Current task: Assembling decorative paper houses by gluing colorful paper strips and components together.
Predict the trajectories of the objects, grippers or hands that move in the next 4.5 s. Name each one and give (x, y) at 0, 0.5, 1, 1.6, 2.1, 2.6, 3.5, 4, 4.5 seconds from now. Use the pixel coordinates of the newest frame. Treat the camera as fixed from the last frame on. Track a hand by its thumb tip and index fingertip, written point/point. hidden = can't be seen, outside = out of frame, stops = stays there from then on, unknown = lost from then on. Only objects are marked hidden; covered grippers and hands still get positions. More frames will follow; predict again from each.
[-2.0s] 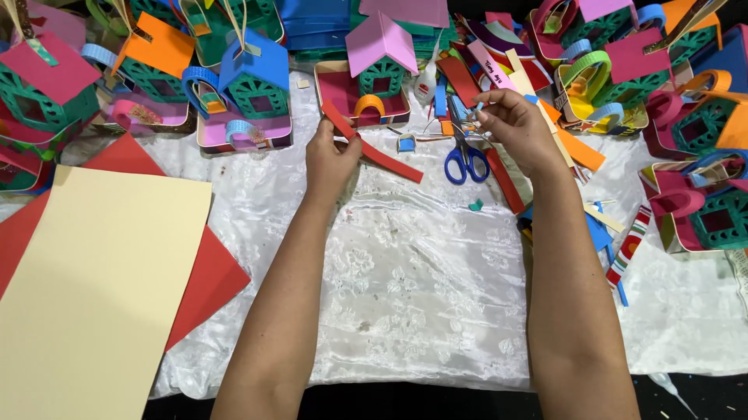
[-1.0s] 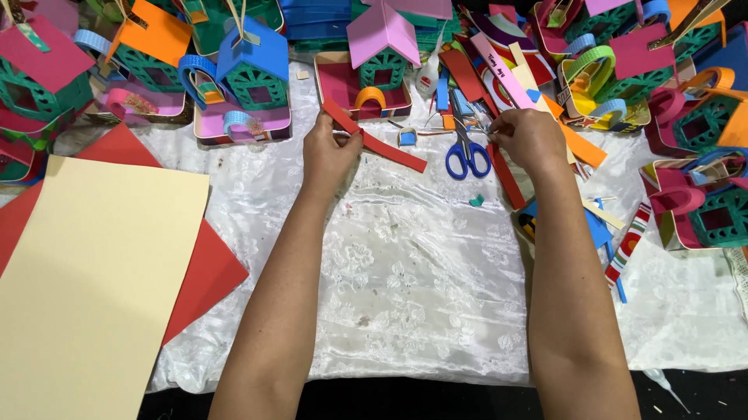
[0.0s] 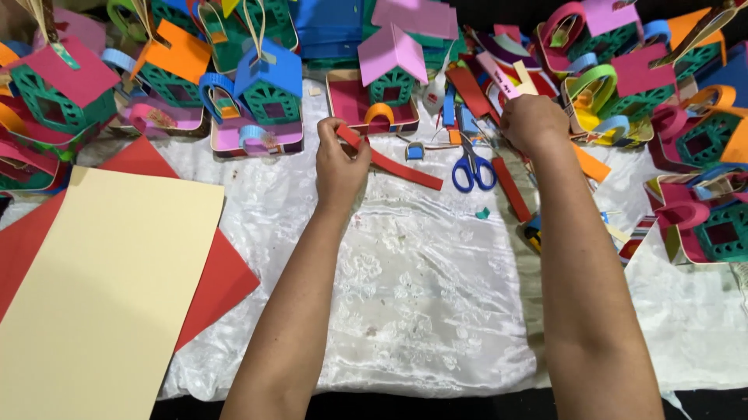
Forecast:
red paper strip: (383, 162) (390, 174) (402, 179) (403, 180) (404, 179) (403, 179) (405, 179) (404, 182) (400, 173)
thin paper sliver with blue tip: (460, 130) (442, 121) (399, 138) (395, 140) (398, 139) (392, 149) (395, 144) (401, 138) (415, 137)
left hand: (365, 146)/(345, 127) (371, 156)/(363, 144) (385, 148)/(386, 135) (378, 158)/(381, 149) (381, 159)/(386, 152) (385, 159)/(383, 146) (392, 159)/(389, 143) (396, 177)/(395, 157) (389, 177)/(383, 164)
right hand: (506, 126)/(501, 120) (436, 130)/(428, 119) (411, 134)/(399, 131) (414, 150)/(411, 140) (409, 148)/(402, 135) (406, 154)/(397, 149) (407, 155)/(395, 145) (415, 151)/(408, 144) (419, 148)/(411, 141)

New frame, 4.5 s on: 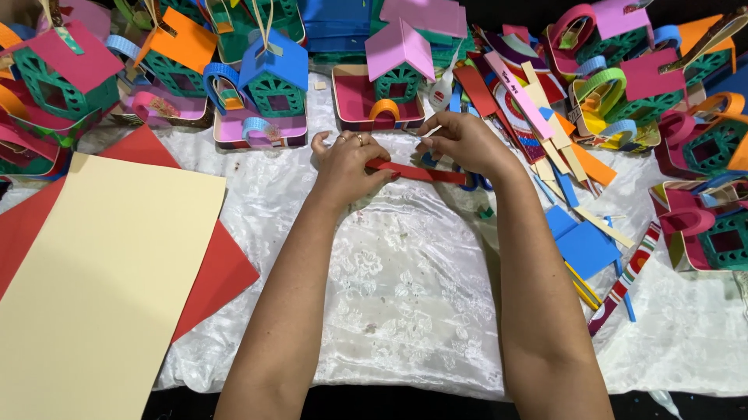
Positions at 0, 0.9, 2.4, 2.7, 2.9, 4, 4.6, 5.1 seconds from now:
red paper strip: (404, 170) (402, 165) (393, 130) (402, 123) (402, 127) (401, 132) (402, 118) (405, 121)
left hand: (393, 174)/(387, 161) (392, 172)/(388, 161) (386, 140)/(387, 125) (395, 139)/(401, 102) (396, 149)/(403, 113) (391, 139)/(398, 126) (384, 138)/(388, 106) (388, 146)/(392, 115)
right hand: (424, 146)/(416, 139) (425, 143)/(410, 133) (407, 152)/(399, 131) (416, 144)/(407, 125) (418, 146)/(408, 126) (415, 149)/(409, 137) (416, 133)/(414, 121) (422, 136)/(417, 119)

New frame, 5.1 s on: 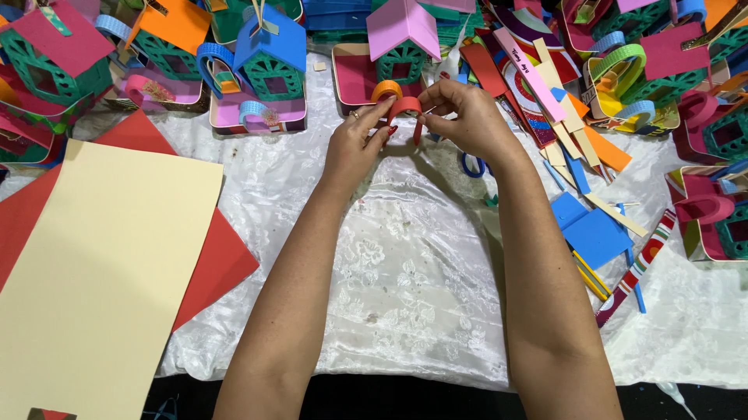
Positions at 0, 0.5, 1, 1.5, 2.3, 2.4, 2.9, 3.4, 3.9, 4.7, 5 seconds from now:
red paper strip: (408, 104) (409, 105) (407, 116) (409, 118) (410, 145) (410, 146) (405, 140) (398, 142) (396, 142) (396, 126) (399, 122)
left hand: (390, 131)/(394, 98) (395, 127)/(403, 99) (395, 122)/(396, 113) (395, 125)/(400, 118) (391, 143)/(388, 143) (391, 143)/(393, 139) (394, 147)/(394, 137) (392, 148)/(393, 135) (393, 147)/(394, 134) (380, 136)/(385, 130) (377, 134)/(382, 126)
right hand: (426, 120)/(420, 102) (424, 120)/(419, 103) (419, 131)/(413, 119) (420, 138)/(414, 129) (432, 146)/(424, 137) (428, 135)/(423, 123) (413, 126)/(408, 110) (408, 148)/(406, 131) (407, 144)/(406, 130) (449, 88)/(443, 85) (442, 121)/(443, 113)

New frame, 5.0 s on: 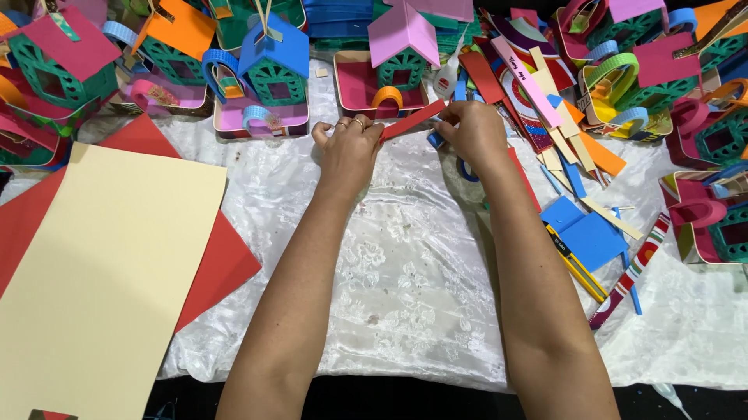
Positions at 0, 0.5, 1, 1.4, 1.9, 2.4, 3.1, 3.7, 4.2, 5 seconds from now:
white glue bottle: (445, 78) (445, 78) (445, 78) (445, 78) (445, 78) (445, 78) (445, 78) (460, 80) (461, 88) (466, 87)
small blue square swing piece: (435, 139) (435, 139) (435, 139) (427, 135) (416, 129) (406, 124) (390, 128) (387, 131) (391, 142) (394, 150)
left hand: (378, 138)/(382, 131) (379, 144)/(386, 137) (383, 142)/(391, 139) (385, 139)/(391, 139) (388, 141)/(391, 133) (400, 140)/(407, 119) (386, 134)/(394, 121) (387, 134)/(393, 118) (390, 140)/(394, 128) (390, 148)/(387, 138)
right hand: (441, 127)/(442, 118) (460, 126)/(453, 119) (471, 123)/(461, 120) (489, 122)/(479, 119) (439, 121)/(437, 107) (409, 130)/(407, 120) (440, 84)/(456, 61) (451, 86)/(454, 79) (469, 89)/(460, 72) (471, 86)/(470, 70)

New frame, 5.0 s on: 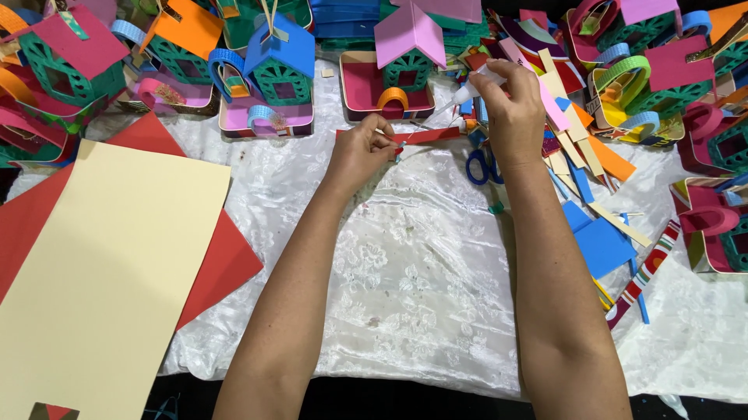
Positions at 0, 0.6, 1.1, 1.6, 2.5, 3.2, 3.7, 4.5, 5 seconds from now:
white glue bottle: (472, 89) (470, 87) (471, 86) (471, 86) (473, 93) (451, 105) (457, 117) (468, 120) (475, 116)
right hand: (478, 87)/(477, 71) (471, 88)/(472, 74) (471, 88)/(471, 75) (471, 89)/(471, 75) (487, 90)/(477, 79) (445, 117)/(446, 99) (449, 120)/(454, 112) (480, 121)/(471, 102) (491, 113)/(480, 96)

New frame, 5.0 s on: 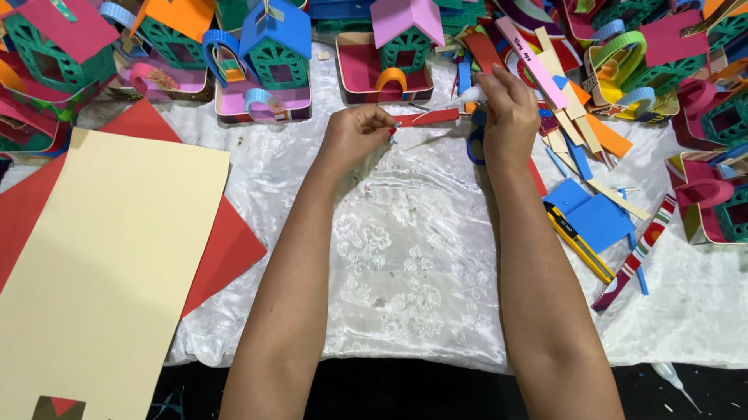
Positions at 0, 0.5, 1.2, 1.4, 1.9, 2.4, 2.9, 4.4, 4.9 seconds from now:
white glue bottle: (475, 93) (469, 90) (475, 57) (475, 47) (474, 40) (459, 51) stops
small blue square swing piece: (393, 135) (395, 137) (396, 113) (393, 96) (401, 89) (396, 99) (389, 107) stops
left hand: (391, 135)/(395, 126) (393, 134)/(398, 127) (388, 113)/(388, 100) (379, 94)/(381, 80) (398, 91)/(389, 71) (384, 105)/(383, 84) (381, 108)/(379, 86) stops
right hand: (490, 90)/(479, 73) (476, 84)/(477, 68) (489, 50)/(482, 34) (489, 41)/(483, 22) (487, 39)/(480, 18) (470, 43)/(465, 26) (470, 43)/(467, 24) (470, 38)/(464, 23) (469, 36)/(465, 23)

